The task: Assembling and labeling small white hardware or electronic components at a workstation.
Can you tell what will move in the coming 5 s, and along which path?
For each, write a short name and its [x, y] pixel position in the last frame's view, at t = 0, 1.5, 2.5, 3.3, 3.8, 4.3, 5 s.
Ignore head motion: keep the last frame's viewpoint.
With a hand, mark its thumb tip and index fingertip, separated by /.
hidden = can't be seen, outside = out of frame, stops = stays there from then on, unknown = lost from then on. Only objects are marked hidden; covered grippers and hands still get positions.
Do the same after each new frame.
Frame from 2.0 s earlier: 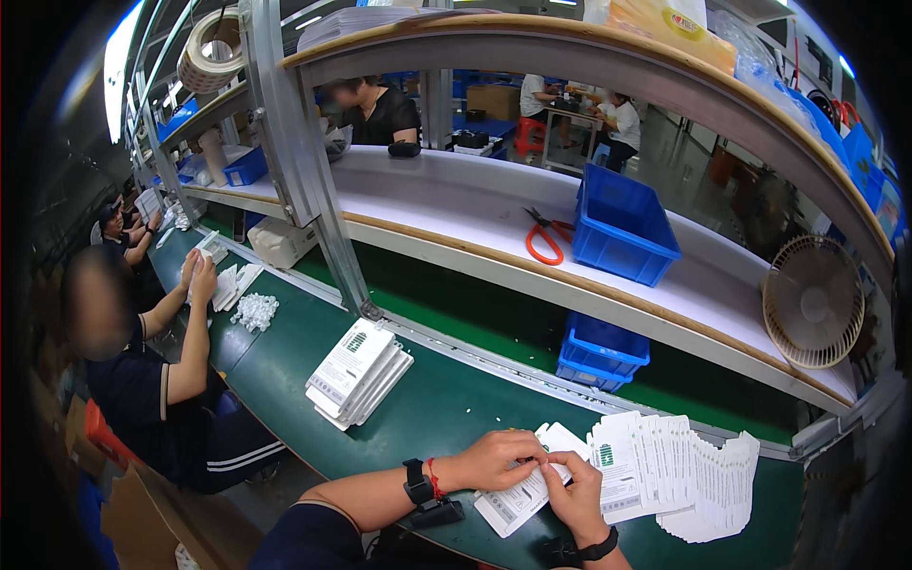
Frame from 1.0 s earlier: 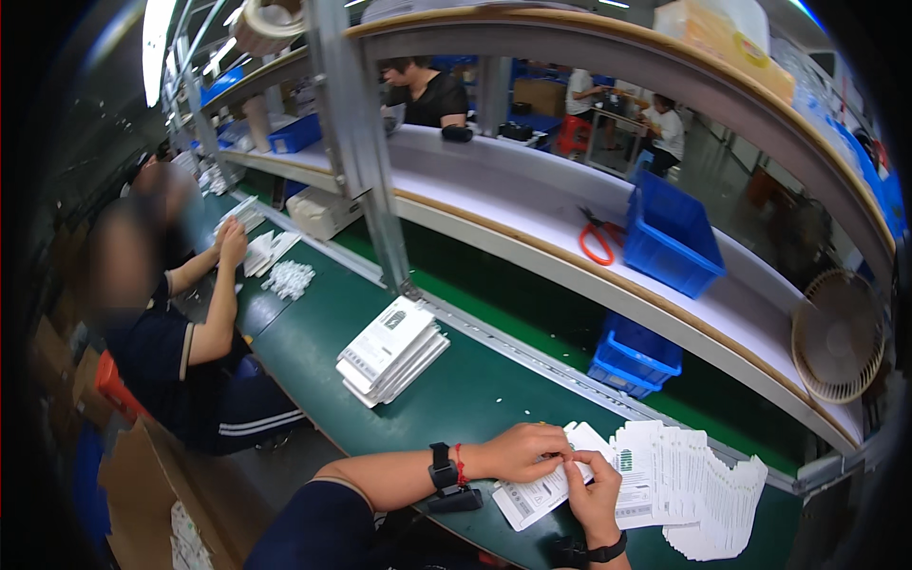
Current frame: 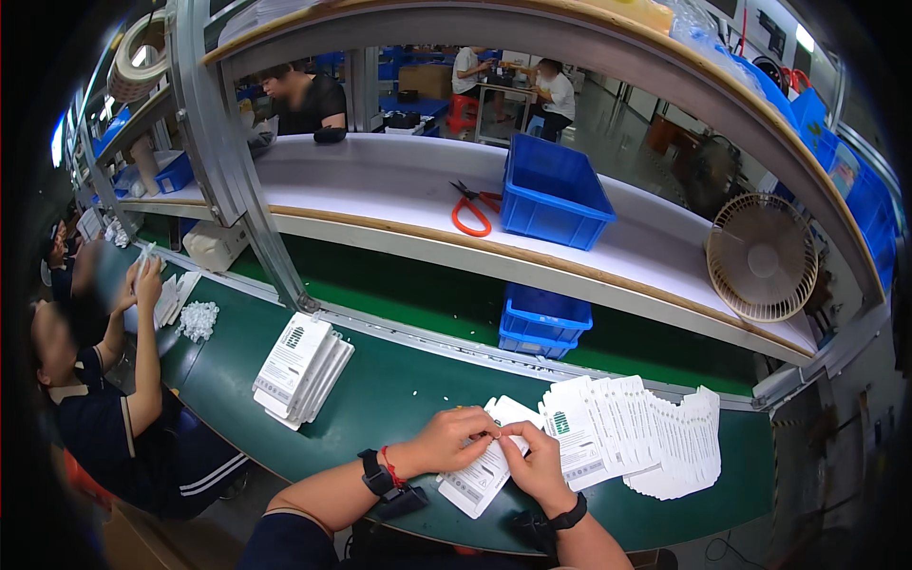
left hand: [488, 442]/[493, 436] [503, 432]/[502, 431] [500, 433]/[503, 431] [493, 439]/[500, 431] [493, 436]/[514, 423] [494, 440]/[512, 429] [486, 440]/[494, 436]

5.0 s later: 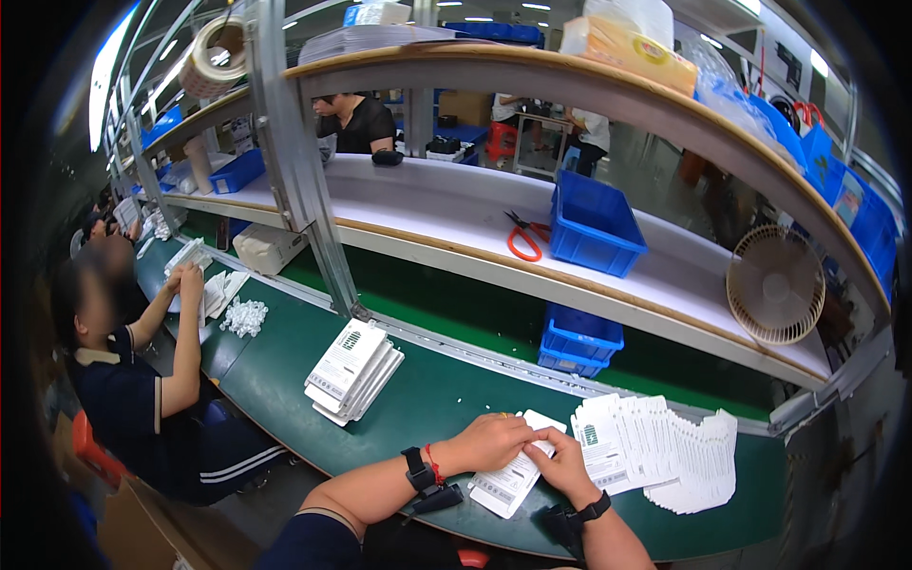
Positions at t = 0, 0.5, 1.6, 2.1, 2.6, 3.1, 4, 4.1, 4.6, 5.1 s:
left hand: [520, 446]/[528, 442] [524, 443]/[530, 441] [538, 410]/[542, 406] [276, 516]/[324, 514] [311, 569]/[257, 458] [352, 566]/[260, 500] [347, 563]/[246, 497] [341, 561]/[240, 508] outside/[226, 484] [518, 460]/[478, 483]

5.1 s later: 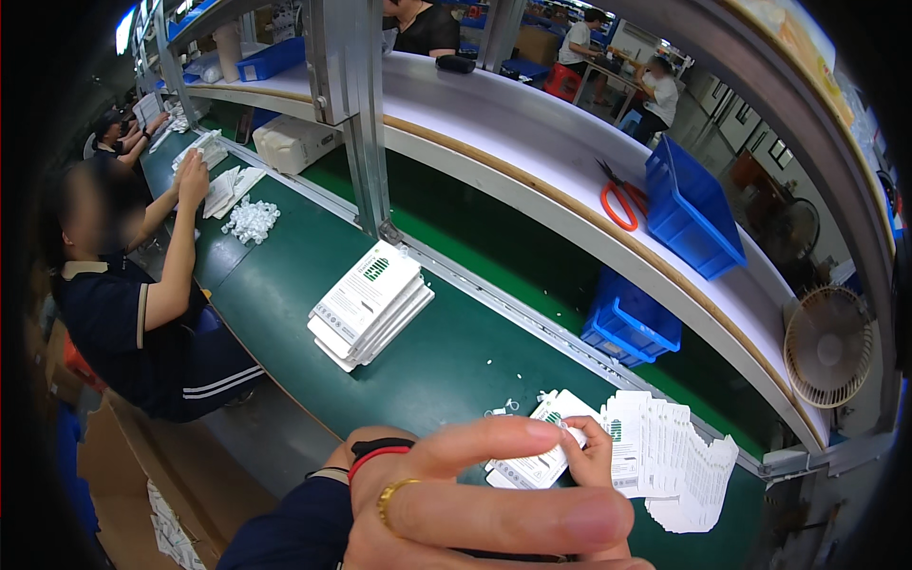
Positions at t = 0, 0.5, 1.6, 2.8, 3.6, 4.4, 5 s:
left hand: [652, 562]/outside [613, 521]/[623, 556] [277, 449]/[592, 546] [509, 208]/[567, 202] [515, 438]/[597, 505] [303, 554]/outside outside/[624, 564]

